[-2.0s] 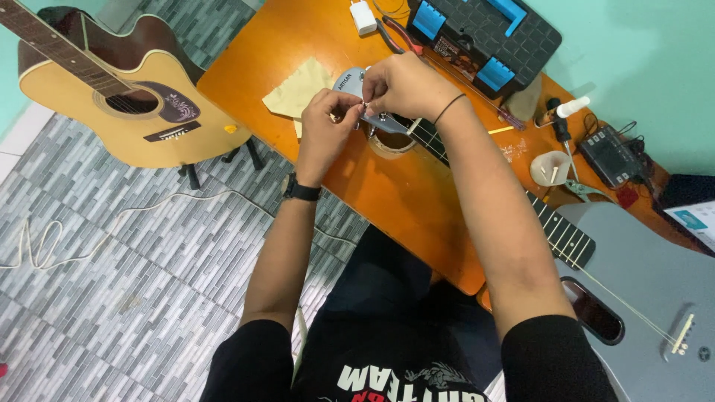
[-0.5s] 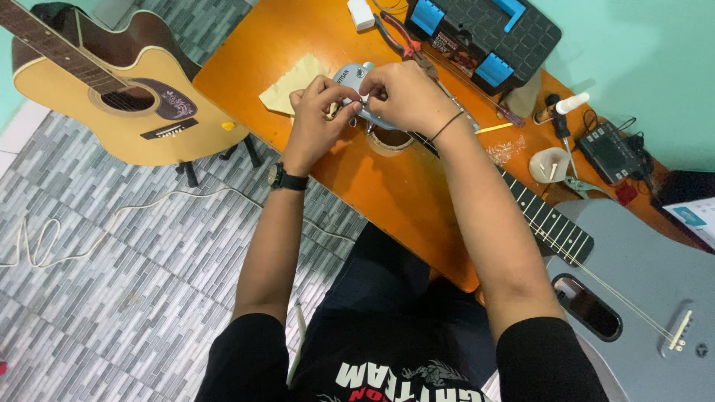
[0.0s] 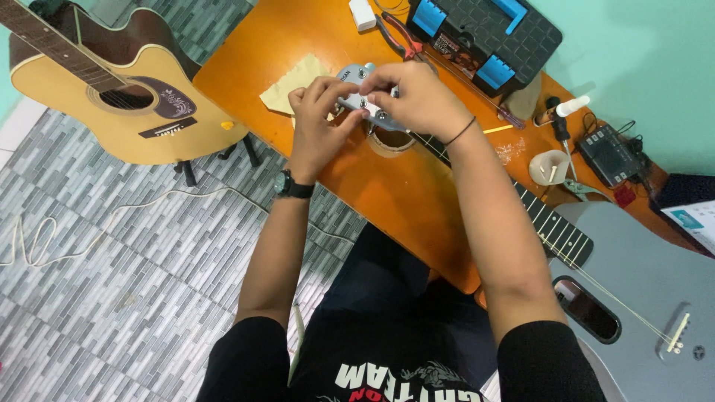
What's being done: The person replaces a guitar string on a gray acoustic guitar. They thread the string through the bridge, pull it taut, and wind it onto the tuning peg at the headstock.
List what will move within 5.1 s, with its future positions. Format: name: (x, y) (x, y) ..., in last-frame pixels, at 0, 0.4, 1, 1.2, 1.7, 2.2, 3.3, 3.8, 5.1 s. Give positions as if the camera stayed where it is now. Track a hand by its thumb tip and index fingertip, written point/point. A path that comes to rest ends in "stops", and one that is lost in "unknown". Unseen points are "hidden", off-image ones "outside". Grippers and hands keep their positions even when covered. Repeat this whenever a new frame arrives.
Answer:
guitar string: (541, 236) (548, 237) (545, 230) (545, 229) (546, 230) (544, 228) (540, 225) (532, 222) (529, 217)
left hand: (369, 110)/(360, 94) (374, 92)/(367, 82) (362, 83)/(359, 88) (362, 83)/(355, 87) (358, 83)/(355, 92) (355, 81)/(355, 90) (354, 82)/(352, 93) (354, 81)/(352, 96) (366, 98)/(363, 102)

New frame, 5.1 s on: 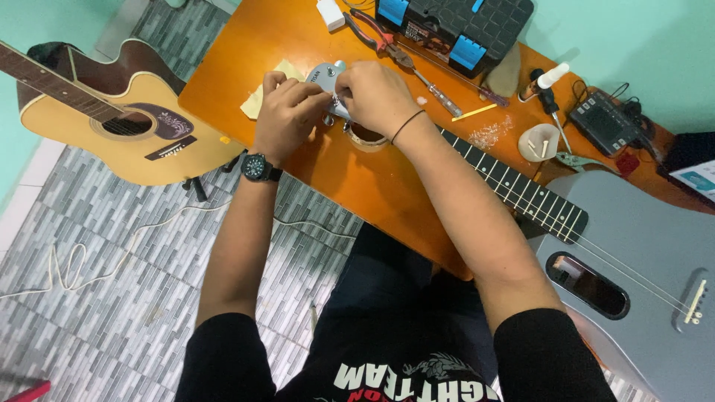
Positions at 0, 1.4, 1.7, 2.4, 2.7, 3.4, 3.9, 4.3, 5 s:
right hand: (346, 92)/(341, 97) (343, 94)/(350, 90) (344, 91)/(346, 83) (336, 102)/(341, 91) (342, 94)/(339, 87) (338, 91)/(333, 87) (338, 99)/(334, 91) (346, 95)/(327, 98) (352, 97)/(327, 84)

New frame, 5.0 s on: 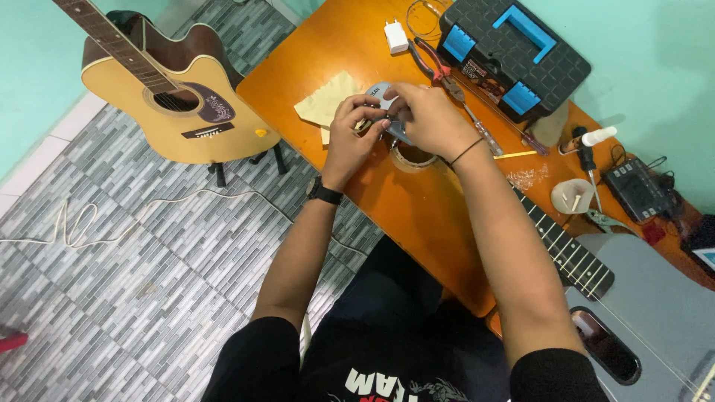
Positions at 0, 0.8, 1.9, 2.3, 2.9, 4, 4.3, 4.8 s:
guitar string: (545, 241) (541, 243) (544, 240) (542, 243) (547, 248) (575, 276) (575, 279) (579, 272)
left hand: (389, 121)/(385, 114) (383, 122)/(386, 114) (383, 116)/(384, 114) (389, 118)/(389, 113) (386, 108)/(378, 119) (392, 113)/(390, 117) (390, 103)/(386, 110) (385, 115)/(385, 110)
right hand: (408, 117)/(387, 101) (398, 115)/(394, 116) (409, 134)/(399, 114) (409, 128)/(393, 111) (397, 109)/(394, 114) (392, 109)/(392, 108) (390, 107)/(396, 111) (402, 115)/(402, 119)

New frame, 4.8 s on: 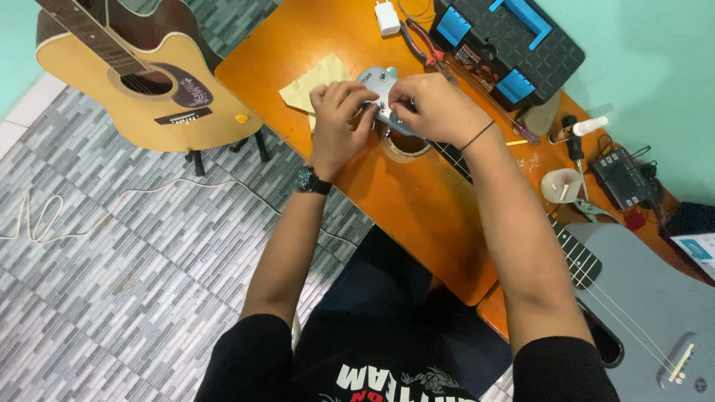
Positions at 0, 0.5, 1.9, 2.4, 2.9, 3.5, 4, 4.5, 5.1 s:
guitar string: (572, 266) (577, 270) (545, 248) (539, 243) (543, 245) (542, 242) (537, 237) (542, 238) (549, 243)
left hand: (376, 105)/(376, 99) (378, 108)/(380, 105) (370, 95)/(370, 97) (367, 92)/(366, 94) (364, 85)/(367, 88) (376, 91)/(373, 95) (370, 124)/(371, 120) (378, 122)/(368, 121) (379, 122)/(368, 122)
right hand: (394, 105)/(394, 109) (400, 102)/(400, 114) (387, 101)/(386, 104) (385, 104)/(385, 105) (390, 103)/(386, 110) (389, 92)/(386, 95) (387, 105)/(380, 98) stops

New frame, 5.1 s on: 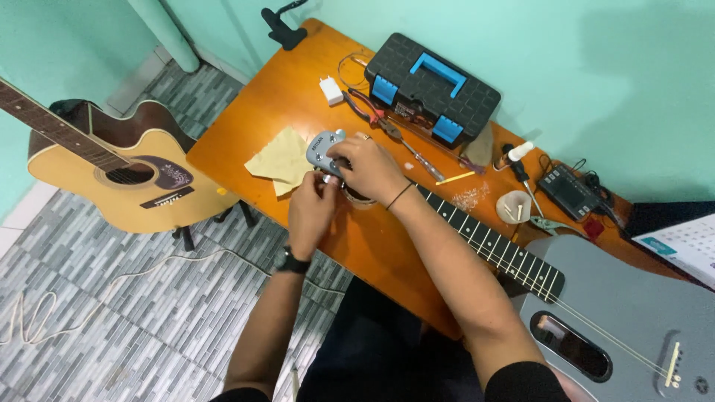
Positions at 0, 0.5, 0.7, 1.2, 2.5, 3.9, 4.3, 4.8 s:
guitar string: (507, 265) (503, 264) (506, 270) (512, 273) (522, 275) (564, 306) (545, 290) (561, 303)
left hand: (336, 179)/(328, 180) (321, 175)/(333, 181) (335, 186)/(325, 180) (327, 175)/(335, 182) (336, 180)/(331, 173) (332, 181)/(330, 175) (327, 175)/(335, 189) (331, 172)/(332, 177)
right hand: (342, 167)/(332, 158) (341, 165)/(329, 161) (343, 163)/(331, 161) (344, 160)/(334, 160) (343, 144)/(334, 144) (345, 146)/(335, 151) (351, 154)/(347, 157) (372, 160)/(365, 161)

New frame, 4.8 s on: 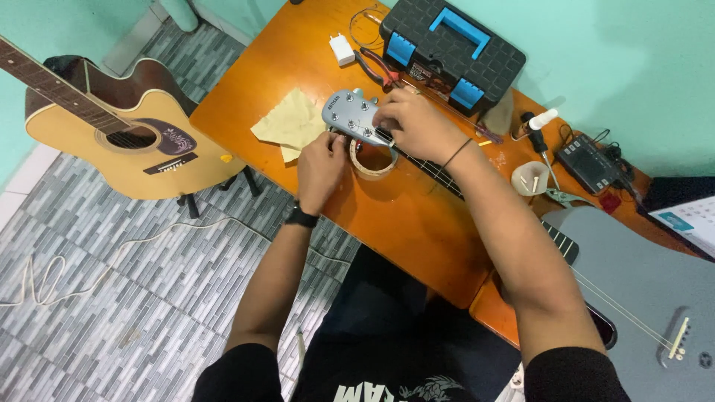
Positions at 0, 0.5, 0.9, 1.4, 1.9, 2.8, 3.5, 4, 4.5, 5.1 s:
guitar string: (577, 277) (561, 261) (538, 249) (538, 250) (543, 255) (538, 248) (542, 250) (534, 248) (536, 247) (542, 253)
left hand: (341, 138)/(341, 144) (348, 146)/(342, 142) (344, 139)/(342, 151) (344, 147)/(340, 141) (342, 156)/(340, 144) (346, 145)/(335, 155) (344, 146)/(340, 148) (345, 142)/(343, 146) (342, 144)/(344, 147) (343, 149)/(341, 139)
right hand: (385, 126)/(378, 127) (368, 125)/(366, 124) (354, 124)/(358, 118) (350, 125)/(344, 119) (352, 122)/(342, 119) (348, 117)/(342, 115) (350, 115)/(343, 115) (344, 117)/(340, 113) (358, 110)/(343, 105) (360, 111)/(347, 113)

